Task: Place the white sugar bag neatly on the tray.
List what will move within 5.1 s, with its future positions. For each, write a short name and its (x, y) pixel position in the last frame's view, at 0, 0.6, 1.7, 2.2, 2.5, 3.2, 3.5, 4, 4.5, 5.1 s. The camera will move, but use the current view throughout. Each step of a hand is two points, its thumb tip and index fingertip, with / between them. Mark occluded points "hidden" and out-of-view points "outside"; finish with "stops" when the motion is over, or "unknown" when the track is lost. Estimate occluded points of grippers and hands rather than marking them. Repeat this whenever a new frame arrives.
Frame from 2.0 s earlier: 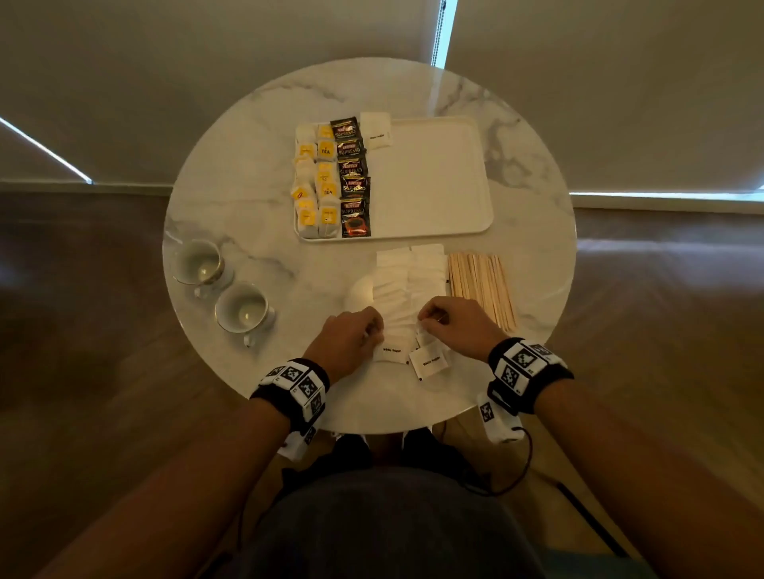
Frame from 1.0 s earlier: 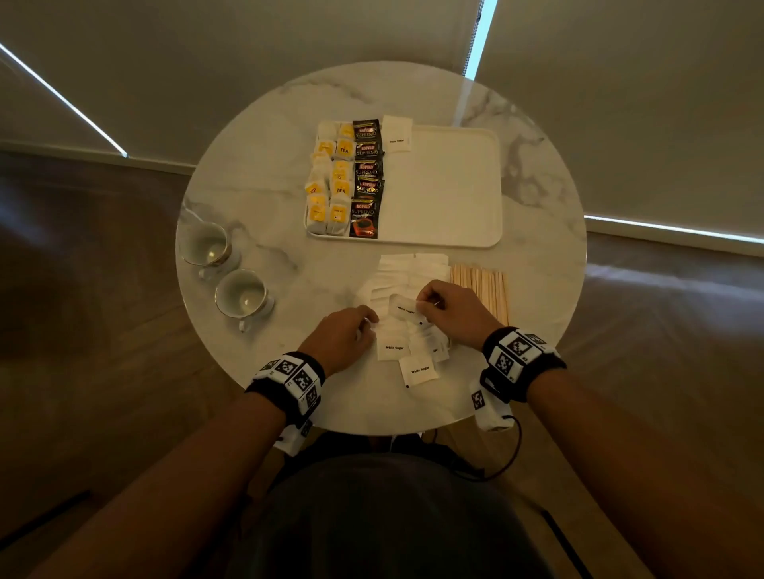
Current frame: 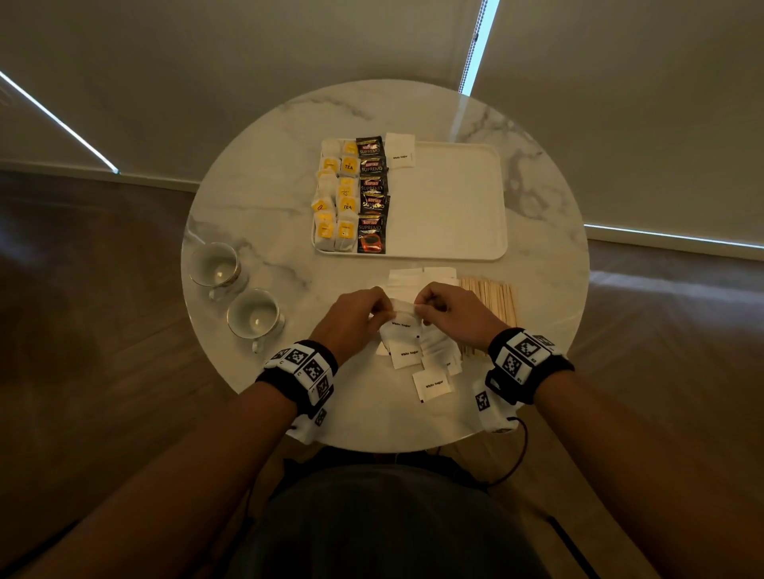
white sugar packet: (402, 318) (400, 225) (406, 170) stops
white sugar packet: (432, 383) (432, 383) (432, 383) (432, 383) (432, 383) (439, 363) (438, 365) (450, 338) (438, 335) (403, 300)
left hand: (395, 314)/(388, 312) (389, 220)/(385, 218) (393, 178)/(400, 171) (403, 239)/(407, 231) (405, 322)/(409, 317) (427, 375)/(418, 370) (431, 363)/(421, 359) (439, 372)/(424, 357) (429, 346)/(423, 344) (394, 296)/(387, 296)
right hand: (418, 307)/(419, 310) (415, 220)/(415, 217) (413, 163)/(417, 155) (433, 180)/(431, 182) (438, 267)/(436, 268) (456, 359)/(450, 354) (452, 359)/(450, 360) (470, 333)/(470, 337) (456, 330)/(450, 333) (418, 300)/(417, 291)

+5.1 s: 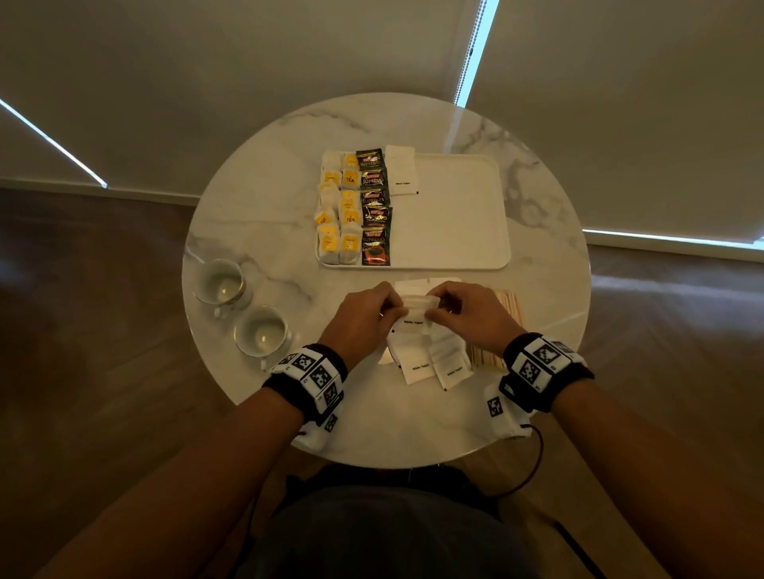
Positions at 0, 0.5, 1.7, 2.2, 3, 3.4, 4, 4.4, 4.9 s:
white sugar packet: (413, 313) (412, 202) (404, 195) stops
white sugar packet: hidden (418, 365) (418, 365) (418, 365) (418, 365) (413, 341) (427, 329) (423, 323) (409, 313)
left hand: (404, 309)/(397, 309) (399, 203)/(393, 196) (401, 219)/(403, 210) (404, 339)/(404, 330) (404, 356)/(402, 356) (404, 347)/(397, 337) (407, 356)/(400, 351) (398, 343)/(394, 337) (394, 306)/(390, 306)
right hand: (428, 313)/(427, 303) (425, 198)/(426, 196) (427, 187)/(428, 187) (440, 306)/(435, 305) (445, 351)/(440, 348) (427, 334)/(427, 335) (442, 326)/(442, 328) (439, 320)/(438, 320) (428, 306)/(418, 305)

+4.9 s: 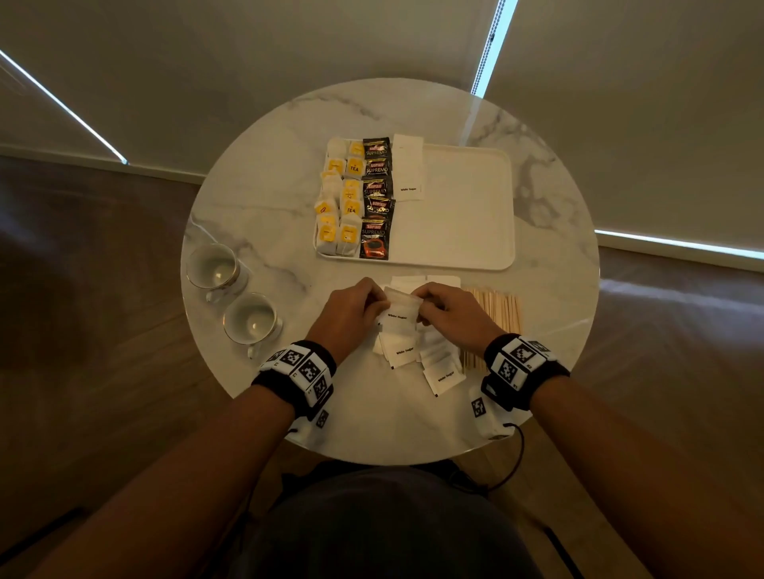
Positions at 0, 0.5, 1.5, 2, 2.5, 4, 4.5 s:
white sugar packet: (401, 310) (411, 224) (410, 202) stops
white sugar packet: (444, 376) (444, 376) (444, 376) (444, 376) (444, 376) (456, 338) (452, 333)
left hand: (385, 302)/(381, 302) (398, 222)/(393, 217) (400, 219)/(404, 209) (422, 329)/(424, 325) (438, 390)/(428, 365) (444, 374)/(428, 353) (440, 346)/(433, 345)
right hand: (421, 305)/(410, 303) (427, 218)/(427, 218) (427, 193)/(427, 188) (443, 273)/(437, 272) (457, 347)/(450, 346) (473, 334)/(474, 337) (468, 330)/(468, 332)

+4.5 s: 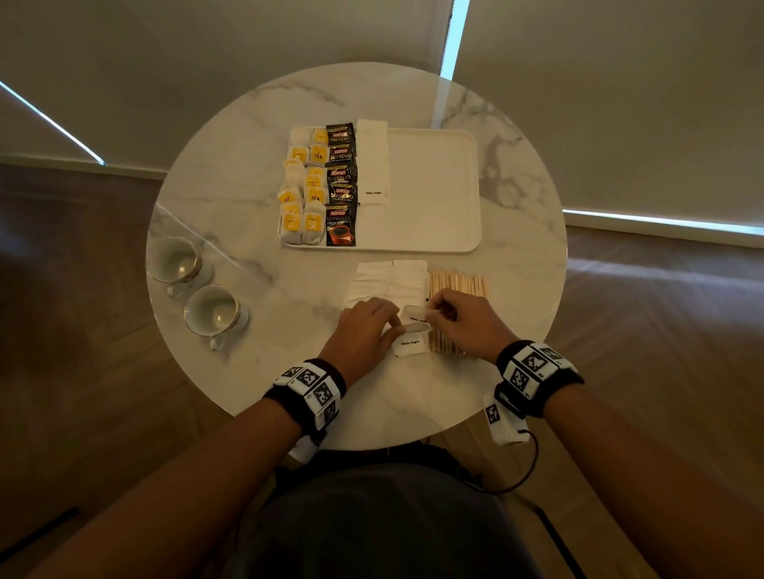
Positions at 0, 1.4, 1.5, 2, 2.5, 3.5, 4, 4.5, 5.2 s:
white sugar packet: (415, 316) (374, 203) stops
white sugar packet: hidden (368, 334) (368, 334) (368, 334) (368, 334) (368, 332) (366, 310) (361, 297) (368, 237)
left hand: (402, 330)/(396, 329) (363, 219)/(364, 206) (360, 216)/(363, 203) (359, 213)/(364, 200) (368, 282)/(369, 275) (354, 333)/(350, 325) (352, 334)/(341, 315) (349, 314)/(345, 311) (355, 234)/(347, 230)
right hand: (429, 312)/(430, 314) (386, 192)/(382, 184) (385, 195)/(382, 185) (384, 187)/(387, 179) (400, 246)/(394, 245) (378, 339)/(368, 318) (378, 305)/(380, 307) (375, 294)/(375, 297) (380, 228)/(378, 224)

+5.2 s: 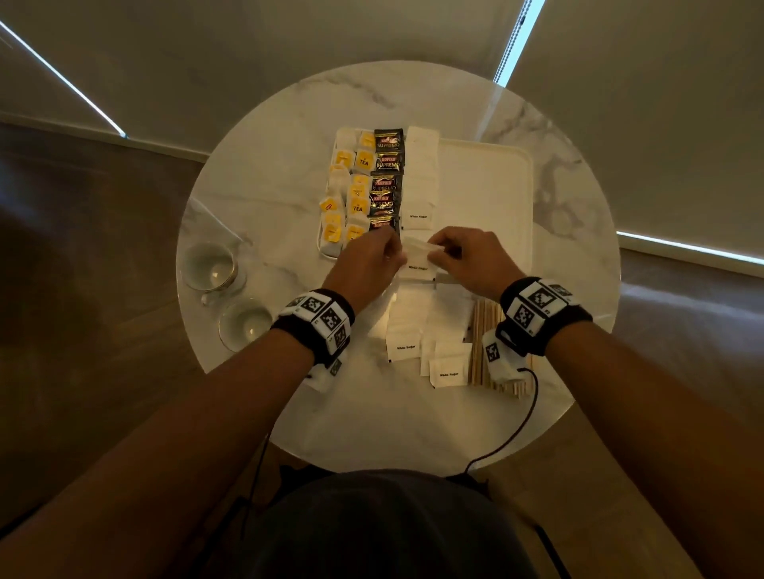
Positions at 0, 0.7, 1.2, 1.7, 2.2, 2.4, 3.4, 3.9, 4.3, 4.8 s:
white sugar packet: (417, 260) (416, 234) (420, 232) (418, 233) (418, 233) (418, 233) (418, 233) (418, 233) (418, 233) hidden
white sugar packet: (449, 371) (449, 371) (449, 371) (449, 371) (449, 371) (449, 371) (466, 329) (457, 335) (441, 308) (420, 242)
left hand: (405, 258)/(397, 253) (403, 244)/(408, 231) (412, 245)/(417, 229) (415, 347)/(410, 336) (443, 378)/(435, 355) (432, 363)/(431, 357) (442, 353)/(436, 344) (449, 330)/(446, 320) (431, 293)/(429, 292) (402, 244)/(405, 234)
right hand: (432, 253)/(429, 248) (432, 223)/(432, 212) (441, 230)/(438, 227) (442, 301)/(437, 299) (470, 342)/(466, 341) (473, 347)/(468, 346) (486, 331)/(486, 332) (475, 326)/(473, 329) (457, 306)/(456, 304) (431, 237)/(430, 234)

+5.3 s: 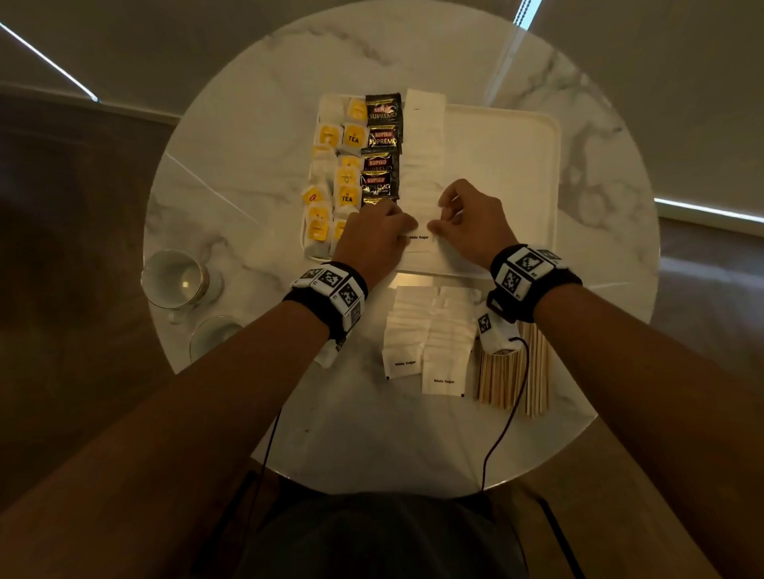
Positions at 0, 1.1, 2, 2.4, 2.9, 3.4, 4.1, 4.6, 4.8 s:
white sugar packet: (403, 361) (403, 361) (408, 338) (421, 322) (409, 310) (423, 241) (423, 246) (423, 254) (423, 254)
left hand: (404, 237)/(410, 225) (409, 379)/(397, 346) (392, 348)/(383, 340) (390, 349)/(388, 343) (396, 305)/(391, 304) (406, 243)/(404, 234) (410, 258)/(413, 244) (409, 350)/(403, 325) (404, 359)/(397, 325)
right hand: (432, 225)/(444, 209) (440, 339)/(435, 336) (430, 341)/(427, 341) (446, 327)/(443, 328) (432, 308)/(428, 302) (443, 242)/(441, 235) (443, 241)/(444, 235) (453, 280)/(445, 278) (450, 307)/(442, 305)

